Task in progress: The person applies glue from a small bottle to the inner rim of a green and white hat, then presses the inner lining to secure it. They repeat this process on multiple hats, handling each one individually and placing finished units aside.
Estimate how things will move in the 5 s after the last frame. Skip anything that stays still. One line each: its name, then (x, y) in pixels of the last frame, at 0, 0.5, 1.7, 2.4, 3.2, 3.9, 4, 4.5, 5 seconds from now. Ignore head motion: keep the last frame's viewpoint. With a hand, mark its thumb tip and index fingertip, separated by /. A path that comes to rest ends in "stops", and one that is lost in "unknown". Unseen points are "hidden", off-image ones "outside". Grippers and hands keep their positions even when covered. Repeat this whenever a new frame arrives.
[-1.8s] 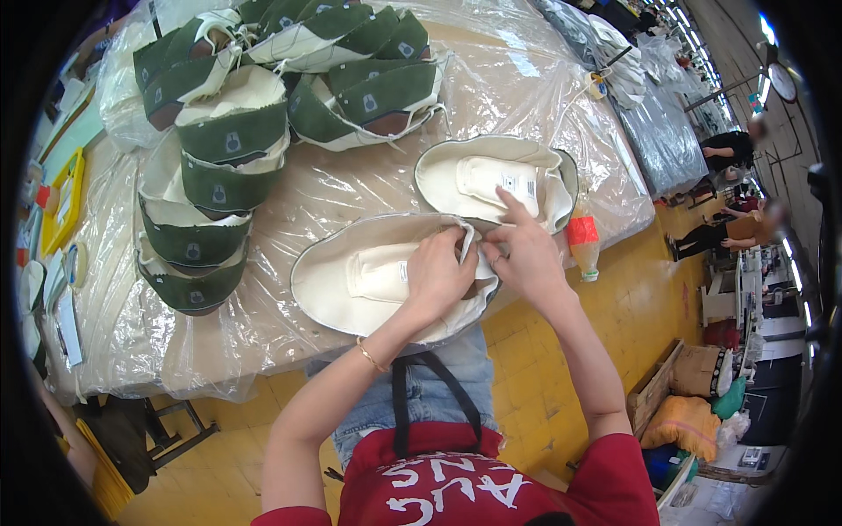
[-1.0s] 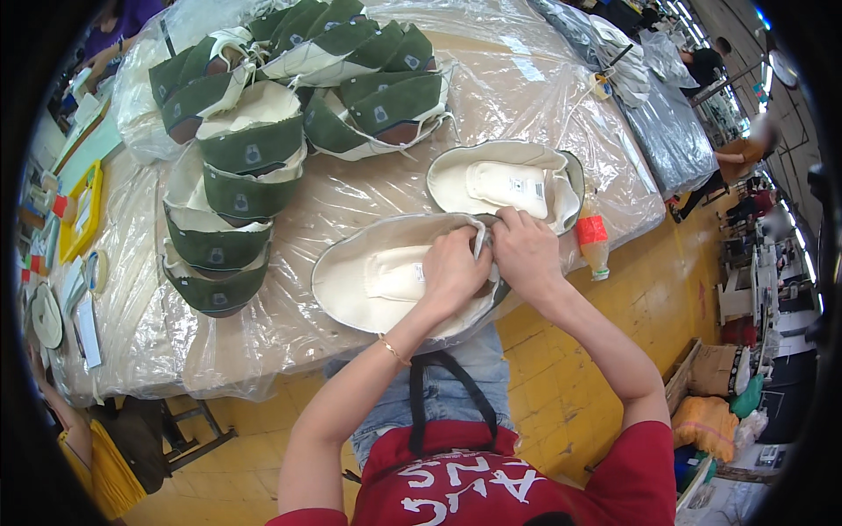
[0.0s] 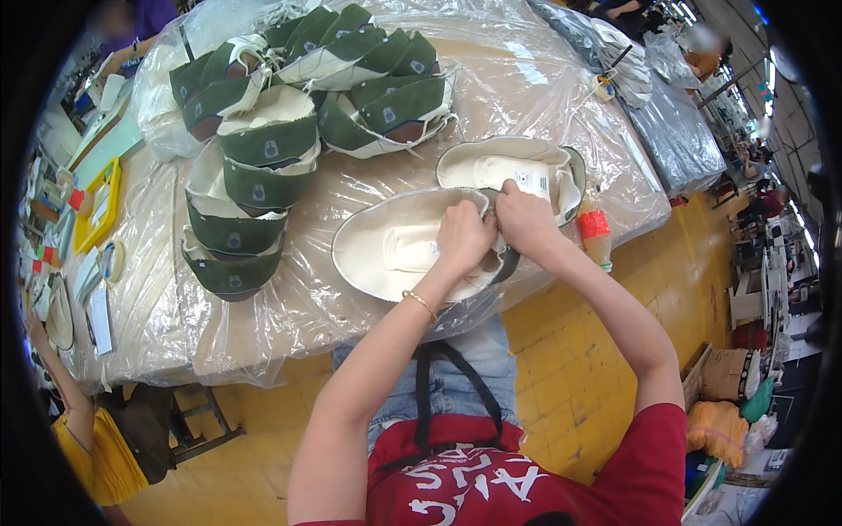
green and white canvas shoe upper: (421, 246) (421, 249) (409, 230) (413, 249) (411, 257) (415, 261) (416, 259) (415, 255) (413, 252)
left hand: (490, 215)/(476, 227) (487, 213)/(478, 223) (471, 210)/(458, 214) (479, 240)/(468, 252) (483, 232)/(472, 244) (486, 240)/(472, 236) (482, 239)/(477, 236) (477, 236)/(477, 229) (476, 234)/(478, 224)
right hand: (507, 218)/(507, 215) (498, 214)/(497, 209) (486, 211)/(484, 200) (498, 242)/(502, 233) (496, 227)/(500, 225) (508, 239)/(498, 233) (506, 238)/(497, 230) (497, 228)/(495, 220) (494, 225)/(494, 223)

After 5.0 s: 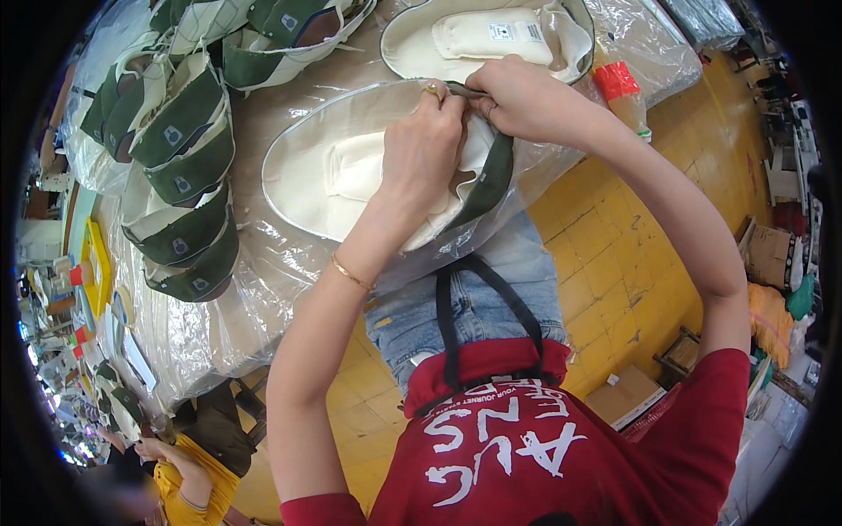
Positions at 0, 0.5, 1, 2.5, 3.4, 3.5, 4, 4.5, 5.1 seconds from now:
left hand: (460, 119)/(459, 107) (466, 117)/(460, 110) (450, 126)/(457, 104) (450, 121)/(458, 99) (455, 116)/(460, 102) (457, 116)/(459, 102) (467, 114)/(464, 106) (448, 128)/(457, 95) (479, 129)/(471, 117)
right hand: (479, 103)/(481, 99) (488, 97)/(485, 91) (493, 100)/(494, 98) (490, 97)/(491, 94) (491, 92)/(489, 87) (495, 95)/(491, 90) (490, 96)/(487, 87) (490, 92)/(485, 84) (514, 122)/(521, 118)

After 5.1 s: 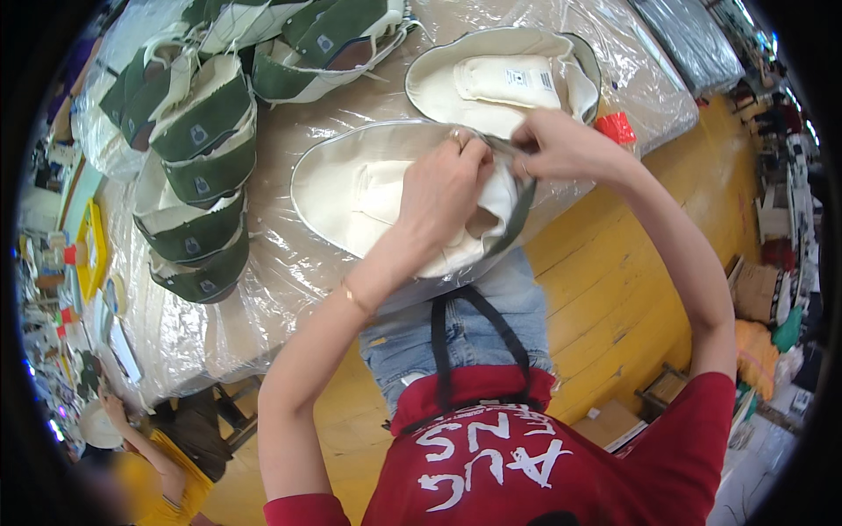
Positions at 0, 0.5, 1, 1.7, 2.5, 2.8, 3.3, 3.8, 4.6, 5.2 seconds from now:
green and white canvas shoe upper: (412, 199) (417, 207) (412, 208) (409, 209) (408, 209) (407, 211) (408, 201) (370, 213) (390, 202) (394, 193)
small dark thread snips: hidden hidden hidden hidden hidden hidden hidden hidden (650, 71) (497, 144)
left hand: (488, 169)/(482, 157) (516, 225)/(488, 215) (503, 210)/(487, 214) (500, 210)/(485, 211) (501, 210)/(487, 213) (499, 210)/(484, 210) (493, 208)/(486, 206) (448, 188)/(440, 198) (468, 183)/(461, 197) (475, 169)/(465, 186)
right hand: (521, 165)/(527, 161) (533, 211)/(544, 214) (524, 209)/(541, 214) (521, 210)/(534, 213) (516, 207)/(534, 207) (516, 210)/(528, 206) (520, 203)/(528, 203) (491, 153)/(477, 132) (650, 57)/(652, 59) (509, 148)/(517, 124)

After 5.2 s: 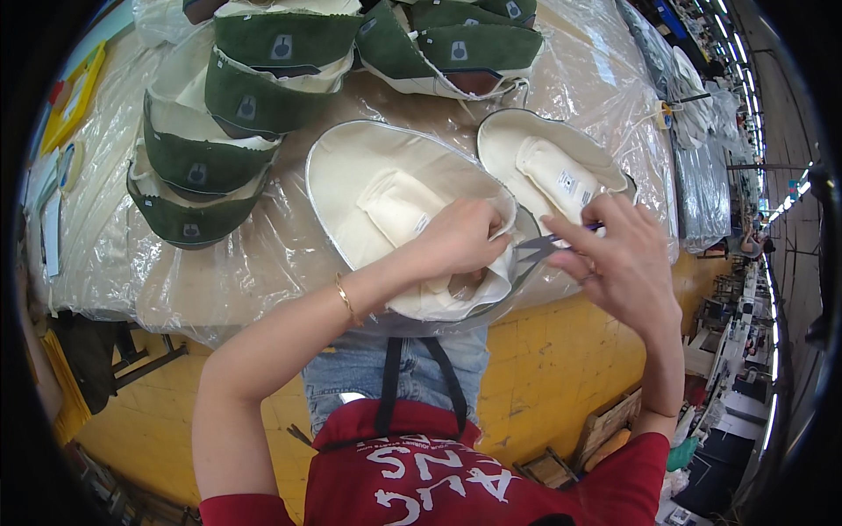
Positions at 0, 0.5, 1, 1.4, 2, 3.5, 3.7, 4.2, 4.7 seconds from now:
small dark thread snips: (555, 241) (536, 241) (529, 238) (527, 242) (536, 241) (528, 235) (531, 239) (653, 217) hidden
right hand: (565, 250)/(578, 233) (536, 251)/(547, 232) (534, 246)/(546, 233) (539, 246)/(550, 248) (540, 253)/(557, 249) (548, 248)/(551, 248) (554, 255)/(555, 251) (629, 204)/(644, 186) (616, 180)/(634, 158)

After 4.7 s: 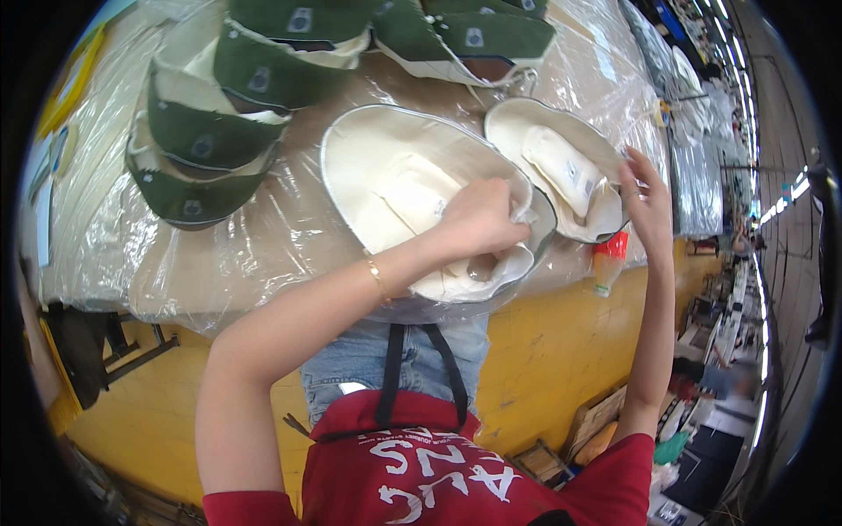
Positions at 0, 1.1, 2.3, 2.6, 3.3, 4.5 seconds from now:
left hand: (519, 228)/(499, 231) (515, 250)/(502, 237) (512, 238)/(502, 233) (512, 236)/(499, 234) (513, 241)/(498, 235) (506, 245)/(495, 241)
right hand: (618, 172)/(636, 152) (540, 241)/(539, 252) (531, 242)/(528, 252) (530, 243)/(530, 250) (538, 238)/(538, 239) (529, 246)/(529, 252)

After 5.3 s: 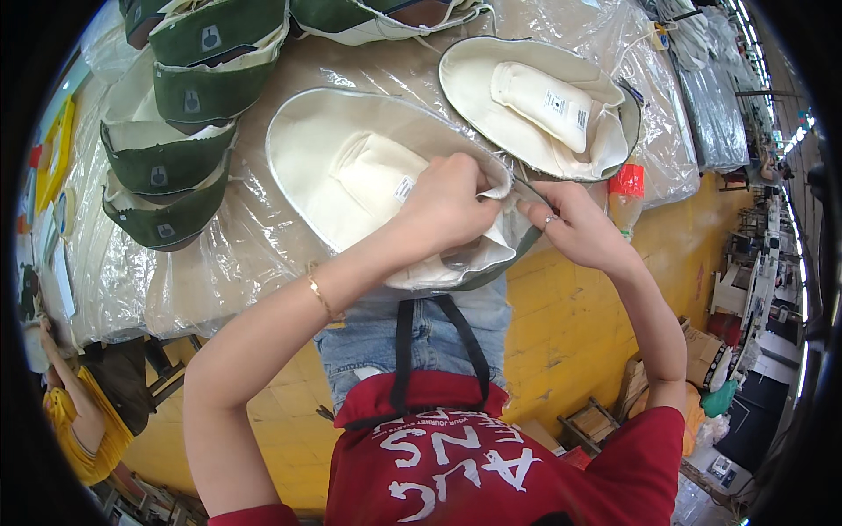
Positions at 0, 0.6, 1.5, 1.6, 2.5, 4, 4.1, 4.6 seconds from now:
green and white canvas shoe upper: (401, 189) (400, 189) (406, 172) (406, 170) (384, 147) (396, 221) stops
left hand: (496, 199)/(484, 194) (491, 194)/(477, 198) (502, 168)/(485, 130) (504, 160)/(489, 134) (510, 171)/(470, 174) (490, 232)/(467, 247) (478, 234)/(458, 254) (466, 233)/(457, 260)
right hand: (527, 206)/(533, 215) (515, 202)/(529, 216) (540, 182)/(535, 109) (538, 180)/(538, 113) (519, 179)/(517, 136) (503, 231)/(470, 229) (501, 234)/(470, 229) (500, 247)/(504, 264)

